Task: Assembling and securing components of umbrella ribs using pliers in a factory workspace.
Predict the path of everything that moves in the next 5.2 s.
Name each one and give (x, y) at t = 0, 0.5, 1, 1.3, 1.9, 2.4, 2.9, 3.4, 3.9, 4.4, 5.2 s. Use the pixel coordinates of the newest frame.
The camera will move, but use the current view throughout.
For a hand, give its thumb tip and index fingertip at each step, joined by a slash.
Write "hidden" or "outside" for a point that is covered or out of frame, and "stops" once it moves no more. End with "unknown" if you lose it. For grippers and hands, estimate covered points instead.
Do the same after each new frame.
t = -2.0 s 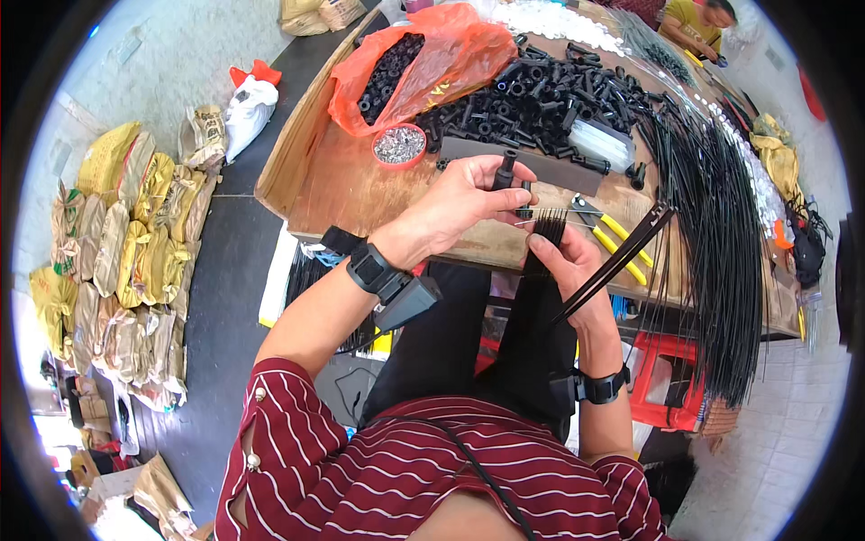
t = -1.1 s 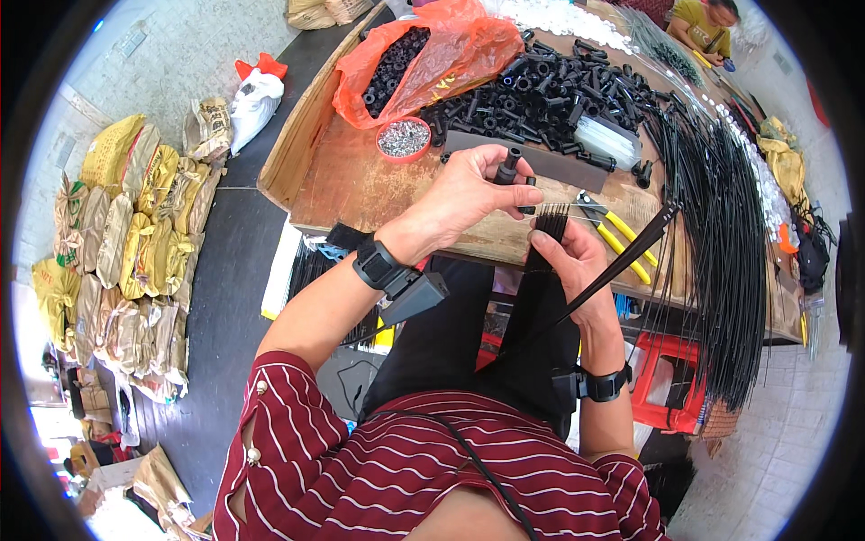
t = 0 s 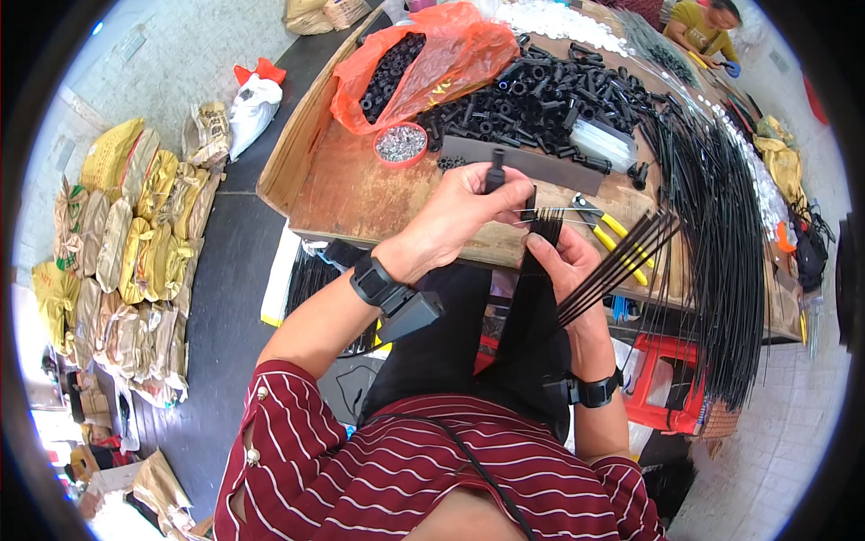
bundle of black umbrella ribs: (535, 277) (535, 279) (530, 277) (523, 279) (522, 291) (513, 294) (515, 297) (517, 298) (518, 298) (514, 299) (523, 275)
black plastic umbrella runner: (495, 173) (499, 201) (495, 199) (489, 199) (481, 186) (501, 178) (516, 181) (516, 190) (518, 189) (514, 193) (559, 174)
left hand: (526, 194)/(528, 186) (532, 229)/(534, 200) (528, 214)/(535, 196) (521, 217)/(531, 199) (515, 205)/(529, 190) (522, 174)/(537, 188) (524, 197)/(527, 182) (527, 211)/(530, 193) (516, 235)/(523, 206) (523, 237)/(523, 204) (526, 318)/(528, 204)
right hand: (532, 240)/(525, 226) (530, 236)/(532, 222) (532, 235)/(531, 224) (535, 233)/(529, 225) (543, 242)/(527, 236) (522, 250)/(507, 246) (529, 250)/(511, 241) (532, 252)/(513, 241) (531, 248)/(513, 239) (524, 247)/(505, 239) (544, 223)/(539, 206)

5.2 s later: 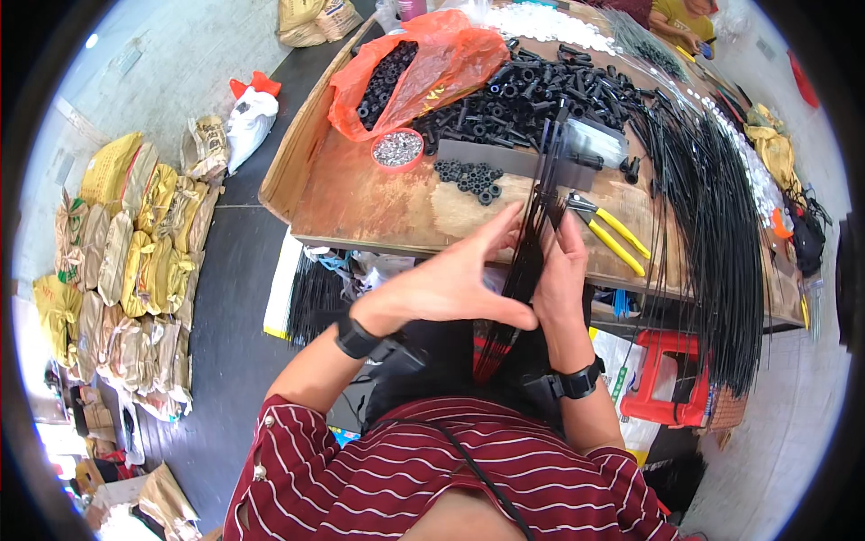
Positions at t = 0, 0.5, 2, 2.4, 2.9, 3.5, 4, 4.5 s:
bundle of black umbrella ribs: (522, 270) (506, 268) (484, 251) stops
black plastic umbrella runner: (551, 170) (541, 171) (500, 147) (503, 147) (511, 144) (512, 147) (502, 149) (504, 151)
left hand: (526, 311)/(523, 201) (537, 205)/(539, 192) (494, 168)/(516, 180) (491, 169)/(519, 184) (507, 175)/(508, 171) (504, 181)/(514, 178) (498, 171)/(512, 180) (492, 173)/(514, 176)
right hand: (540, 219)/(534, 204) (530, 222)/(534, 202) (500, 206)/(490, 204) (501, 209)/(492, 209) (502, 207)/(498, 203) (502, 207)/(506, 196) (489, 208)/(501, 192) (488, 211)/(490, 192)

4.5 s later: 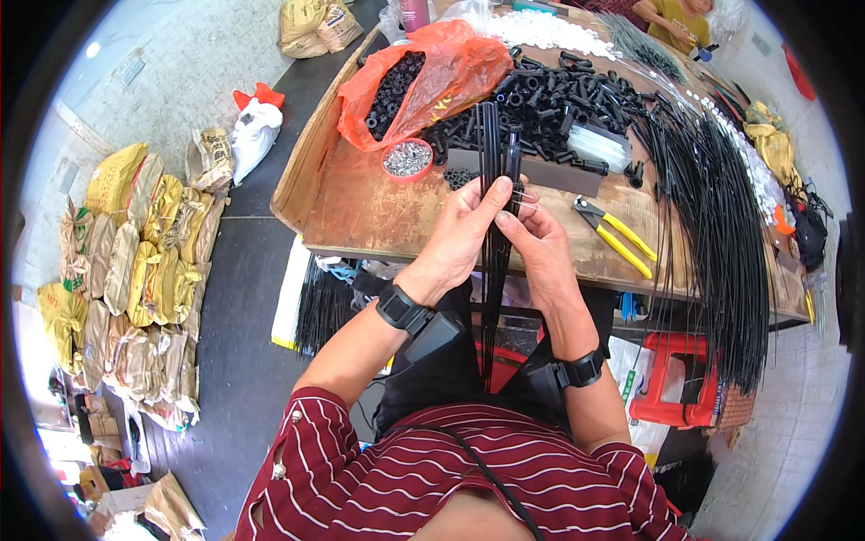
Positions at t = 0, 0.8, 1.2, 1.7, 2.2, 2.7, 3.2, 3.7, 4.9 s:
black plastic umbrella runner: (512, 160) (506, 159) (505, 160) (508, 159) (507, 161) (511, 165) (513, 166) (522, 167) (529, 176)
left hand: (502, 181)/(523, 184) (497, 184)/(516, 185) (497, 183)/(514, 182) (497, 187)/(511, 182) (496, 183)/(515, 183) (501, 186)/(522, 191) (498, 189)/(520, 193) (520, 200)/(531, 200) (526, 207)/(542, 207)
right hand: (498, 219)/(500, 200) (498, 219)/(498, 201) (505, 221)/(510, 216) (506, 226)/(512, 232) (505, 223)/(511, 228) (505, 218)/(510, 207) (506, 221)/(509, 208) (513, 225)/(516, 218) (524, 247)/(514, 239)

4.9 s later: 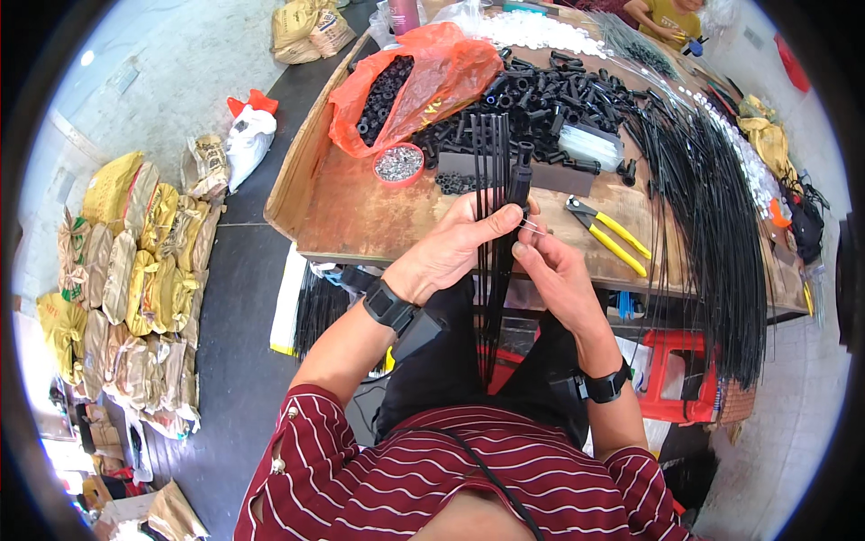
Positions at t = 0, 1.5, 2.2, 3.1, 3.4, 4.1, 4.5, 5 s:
black plastic umbrella runner: (520, 177) (524, 179) (530, 178) (519, 161) (518, 160) (521, 160) (529, 165) (519, 165)
yellow-handled pliers: (604, 230) (604, 230) (604, 230) (574, 251) (565, 251) (564, 246) (564, 272) (557, 267)
left hand: (518, 209)/(534, 209) (526, 198)/(536, 210) (528, 196)/(541, 210) (523, 184)/(534, 199) (523, 182)/(533, 199) (529, 183)/(535, 198) (528, 187)/(541, 208) (519, 189)/(533, 209)
right hand: (518, 248)/(507, 240) (537, 227)/(540, 228) (550, 227)/(548, 226) (570, 260)/(570, 246) (562, 272)/(569, 234) (575, 267)/(571, 222) (556, 307)/(547, 281) (562, 306)/(552, 289)

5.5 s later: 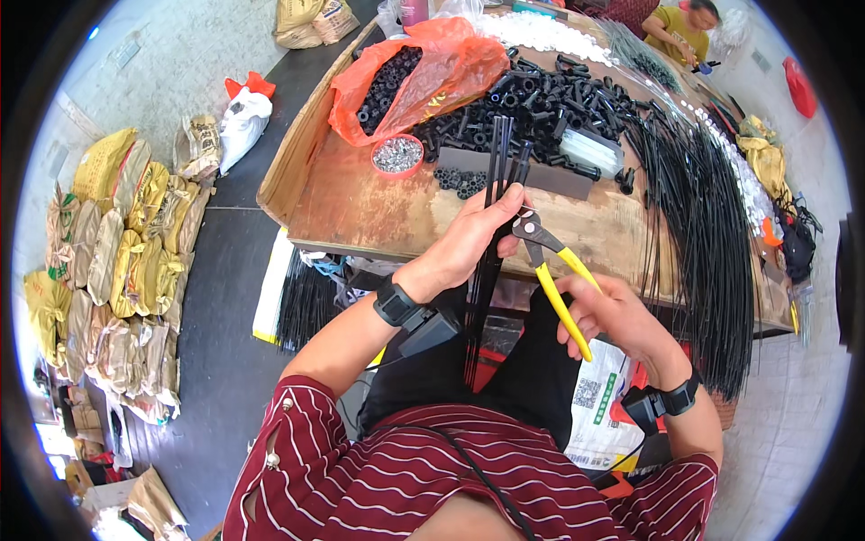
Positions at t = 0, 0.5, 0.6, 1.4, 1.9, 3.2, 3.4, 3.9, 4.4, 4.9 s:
black plastic umbrella runner: (520, 165) (518, 166) (530, 172) (542, 182) (543, 184) (533, 182) (542, 184) (537, 186) stops
yellow-handled pliers: (556, 269) (562, 259) (562, 275) (574, 287) (572, 290) (576, 278) (584, 274) (557, 285) (574, 268) (564, 286)
left hand: (517, 187)/(531, 210) (515, 190)/(528, 210) (524, 195)/(536, 215) (534, 205)/(546, 227) (536, 206)/(549, 231) (526, 203)/(547, 216) (537, 211)/(554, 220) (538, 210)/(543, 220) (539, 214)/(536, 218) (532, 205)/(539, 222)
right hand: (566, 300)/(554, 287) (585, 295)/(584, 254) (581, 290)/(559, 288) (591, 292)/(551, 301) (586, 290)/(549, 309) (586, 277)/(559, 281) (592, 282)/(569, 273) (557, 300)/(537, 287) (576, 292)/(574, 257) (563, 321)/(544, 300)

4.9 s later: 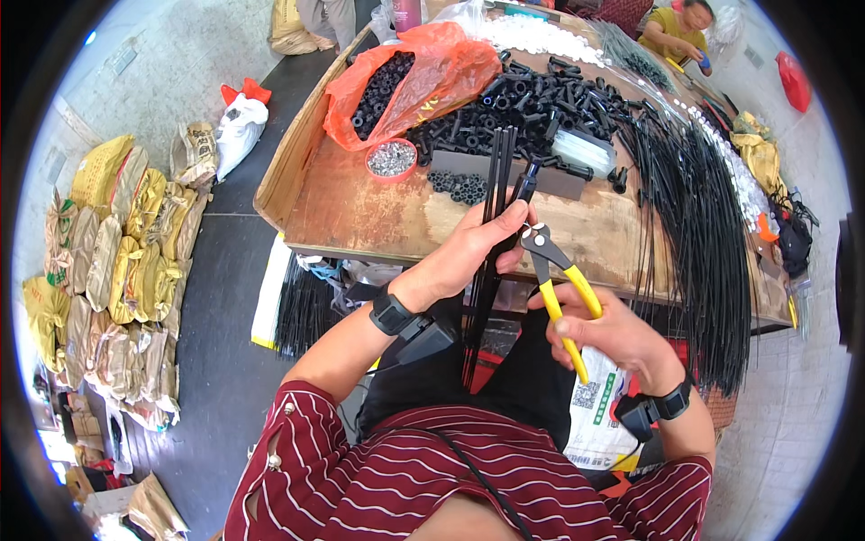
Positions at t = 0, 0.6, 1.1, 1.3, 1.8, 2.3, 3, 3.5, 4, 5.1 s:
bundle of black umbrella ribs: (488, 264) (476, 257) (475, 255) (474, 256) (471, 256) (472, 255) (477, 259) (416, 262) (388, 258) (434, 257)
black plastic umbrella runner: (527, 183) (506, 172) (497, 161) (499, 163) (497, 161) (494, 161) (511, 172) (405, 170) (370, 181) (424, 166)
yellow-handled pliers: (558, 284) (549, 270) (559, 240) (545, 262) (545, 257) (546, 254) (544, 277) (483, 165) (392, 144) (488, 154)
left hand: (524, 205)/(532, 222) (502, 188)/(517, 209) (493, 182)/(510, 205) (495, 181)/(516, 204) (494, 177)/(516, 200) (491, 178)/(512, 199) (508, 188)/(528, 218) (408, 187)/(433, 204) (375, 197)/(399, 213) (429, 181)/(455, 187)
right hand: (557, 319)/(539, 299) (566, 292)/(548, 296) (585, 280)/(593, 230) (569, 289)/(548, 276) (570, 288)/(555, 263) (568, 276)/(562, 253) (560, 283)/(517, 310) (479, 203)/(488, 192) (410, 160)/(412, 148) (460, 193)/(464, 177)

